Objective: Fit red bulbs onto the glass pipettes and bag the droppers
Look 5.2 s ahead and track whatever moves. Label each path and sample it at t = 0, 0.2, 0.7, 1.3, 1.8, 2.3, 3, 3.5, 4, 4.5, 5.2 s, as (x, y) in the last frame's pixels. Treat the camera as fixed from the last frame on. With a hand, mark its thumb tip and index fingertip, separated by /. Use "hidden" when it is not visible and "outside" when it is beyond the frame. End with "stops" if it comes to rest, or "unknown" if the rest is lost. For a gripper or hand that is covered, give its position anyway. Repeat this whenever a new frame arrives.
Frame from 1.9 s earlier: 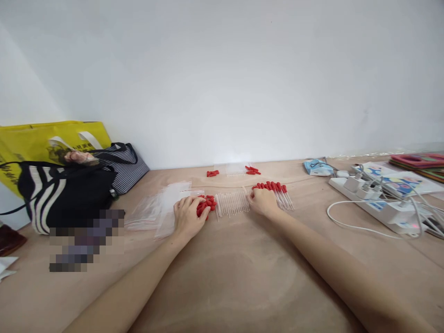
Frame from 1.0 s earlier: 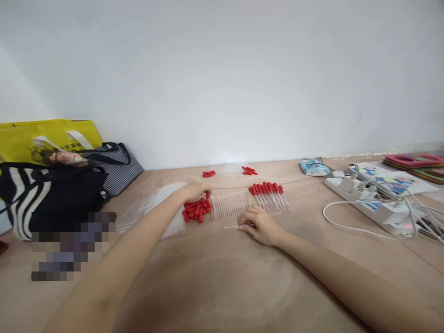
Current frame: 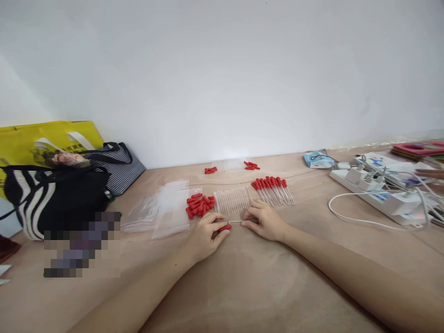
red rubber bulb: (224, 228) (225, 225) (225, 220) (223, 224) (227, 230) (225, 234) (227, 205) (251, 185) stops
clear glass pipette: (238, 221) (238, 222) (238, 218) (238, 222) (239, 228) (238, 232) (241, 211) hidden hidden hidden (254, 197)
left hand: (228, 230)/(231, 226) (227, 226)/(230, 226) (224, 223)/(228, 220) (226, 225)/(229, 227) (230, 231)/(231, 233) (231, 234)/(231, 236) (224, 224)/(224, 209) (229, 231)/(234, 233) (228, 230)/(233, 227) (203, 213)/(206, 212) (194, 216)/(188, 210)
right hand: (242, 224)/(247, 222) (243, 221)/(247, 222) (244, 219)/(246, 221) (246, 223)/(237, 226) (249, 227)/(239, 229) (240, 231)/(236, 234) (249, 213)/(248, 214) (255, 195)/(256, 195) (252, 193)/(254, 197) (252, 194)/(254, 196) (247, 223)/(251, 219)

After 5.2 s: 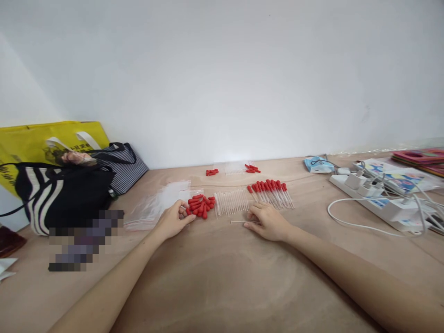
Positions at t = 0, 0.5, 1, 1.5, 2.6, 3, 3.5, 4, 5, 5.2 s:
red rubber bulb: (188, 212) (220, 225) (224, 225) (227, 231) (226, 233) (230, 217) (252, 186) stops
clear glass pipette: hidden hidden hidden hidden hidden hidden hidden hidden (246, 199) (252, 208)
left hand: (195, 216)/(190, 210) (218, 227)/(224, 223) (229, 227)/(230, 229) (232, 231)/(231, 235) (233, 235)/(233, 234) (227, 228)/(229, 213) (228, 230)/(230, 231) (229, 229)/(230, 231) (200, 197)/(199, 200) (198, 195)/(196, 196)
right hand: (247, 224)/(251, 221) (244, 223)/(249, 225) (242, 225)/(246, 227) (242, 229)/(247, 232) (240, 228)/(241, 233) (248, 221)/(247, 223) (258, 194)/(257, 194) (248, 195)/(251, 198) (249, 201)/(252, 204) (255, 211)/(255, 215)

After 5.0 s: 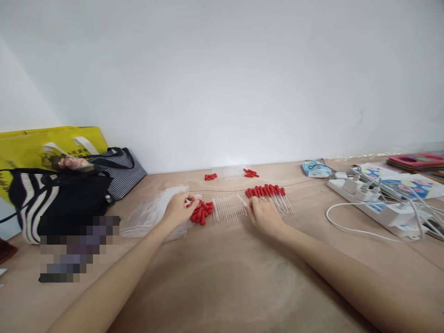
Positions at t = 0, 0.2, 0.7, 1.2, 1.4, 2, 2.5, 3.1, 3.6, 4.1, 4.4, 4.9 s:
red rubber bulb: (189, 201) (189, 195) (192, 194) (222, 224) (221, 226) (223, 232) (226, 239) (225, 232) (246, 191) stops
clear glass pipette: (245, 204) (250, 214) (246, 217) (243, 217) (238, 222) (236, 233) (239, 237) (238, 237) hidden hidden hidden hidden
red rubber bulb: hidden hidden hidden hidden hidden hidden hidden hidden hidden hidden (192, 195) (195, 187)
left hand: (199, 203)/(197, 206) (196, 200)/(195, 202) (197, 197)/(195, 200) (222, 227)/(225, 226) (225, 228)/(226, 229) (227, 232)/(229, 237) (233, 240)/(233, 245) (227, 232)/(229, 226) (228, 239)/(227, 243) (228, 238)/(228, 242) (198, 200)/(198, 203) (200, 190)/(200, 189)
right hand: (247, 206)/(251, 209) (253, 217)/(254, 221) (252, 221)/(255, 225) (252, 222)/(243, 218) (247, 227)/(239, 226) (242, 235)/(235, 235) (241, 237)/(239, 242) (241, 237)/(238, 240) (248, 199)/(247, 199) (245, 201)/(248, 204) (245, 201)/(247, 205) (253, 212)/(252, 214)

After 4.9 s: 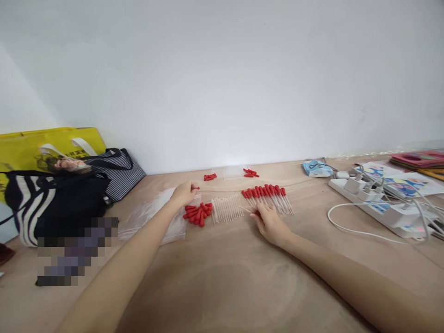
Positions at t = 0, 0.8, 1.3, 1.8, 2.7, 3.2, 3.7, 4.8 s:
red rubber bulb: (194, 188) (223, 227) (222, 232) (223, 238) (235, 209) (249, 191) (247, 192) hidden
clear glass pipette: (249, 211) (235, 227) (235, 233) (236, 236) (246, 218) hidden hidden hidden
left hand: (199, 191)/(200, 190) (224, 230)/(227, 229) (227, 233)/(227, 236) (230, 239)/(229, 243) (223, 232)/(223, 227) (227, 240)/(226, 244) (227, 239)/(226, 244) (203, 203)/(206, 205)
right hand: (253, 214)/(252, 216) (244, 232)/(238, 232) (242, 236)/(239, 240) (242, 235)/(238, 240) (251, 222)/(245, 220) (254, 200)/(254, 198) (250, 201)/(255, 199) (244, 212)/(247, 213)

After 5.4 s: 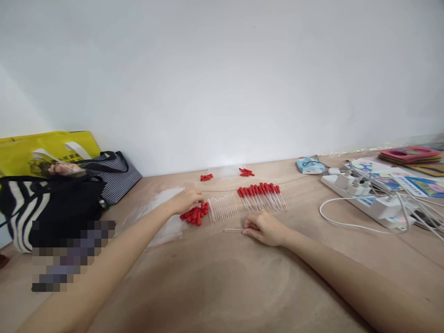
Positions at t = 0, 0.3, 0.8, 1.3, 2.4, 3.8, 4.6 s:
red rubber bulb: (201, 202) (209, 210) (219, 236) (220, 228) (220, 236) (237, 193) (235, 194)
left hand: (199, 204)/(202, 206) (206, 210)/(209, 205) (217, 242)/(221, 235) (220, 229)/(224, 229) (226, 236)/(227, 240) (221, 238)/(225, 238) (218, 231)/(219, 232)
right hand: (244, 232)/(247, 232) (245, 232)/(247, 229) (241, 230)/(245, 230) (244, 223)/(240, 224) (240, 234)/(237, 238) (239, 201)/(239, 200) (235, 200)/(238, 204)

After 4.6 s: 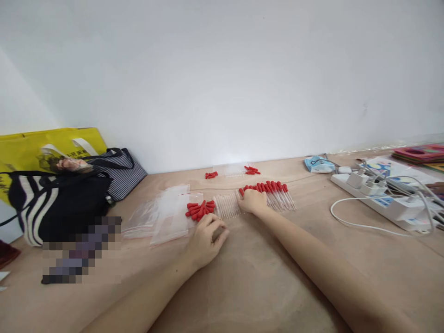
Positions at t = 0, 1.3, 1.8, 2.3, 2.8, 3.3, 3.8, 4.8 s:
red rubber bulb: hidden (227, 233) (226, 227) (224, 229) (228, 233) (227, 233) (231, 218) (243, 191)
clear glass pipette: hidden (245, 220) (239, 227) (238, 228) (240, 231) (240, 232) (244, 220) hidden
left hand: (224, 229)/(225, 230) (227, 237)/(231, 233) (227, 229)/(229, 230) (229, 229)/(232, 231) (234, 234)/(234, 235) (235, 235)/(235, 234) (229, 232)/(232, 217) (229, 237)/(236, 230)
right hand: (240, 198)/(244, 202) (254, 224)/(248, 224) (250, 231)/(241, 229) (245, 232)/(241, 233) (247, 231)/(244, 234) (241, 232)/(241, 234) (252, 222)/(248, 223) (243, 199)/(246, 202)

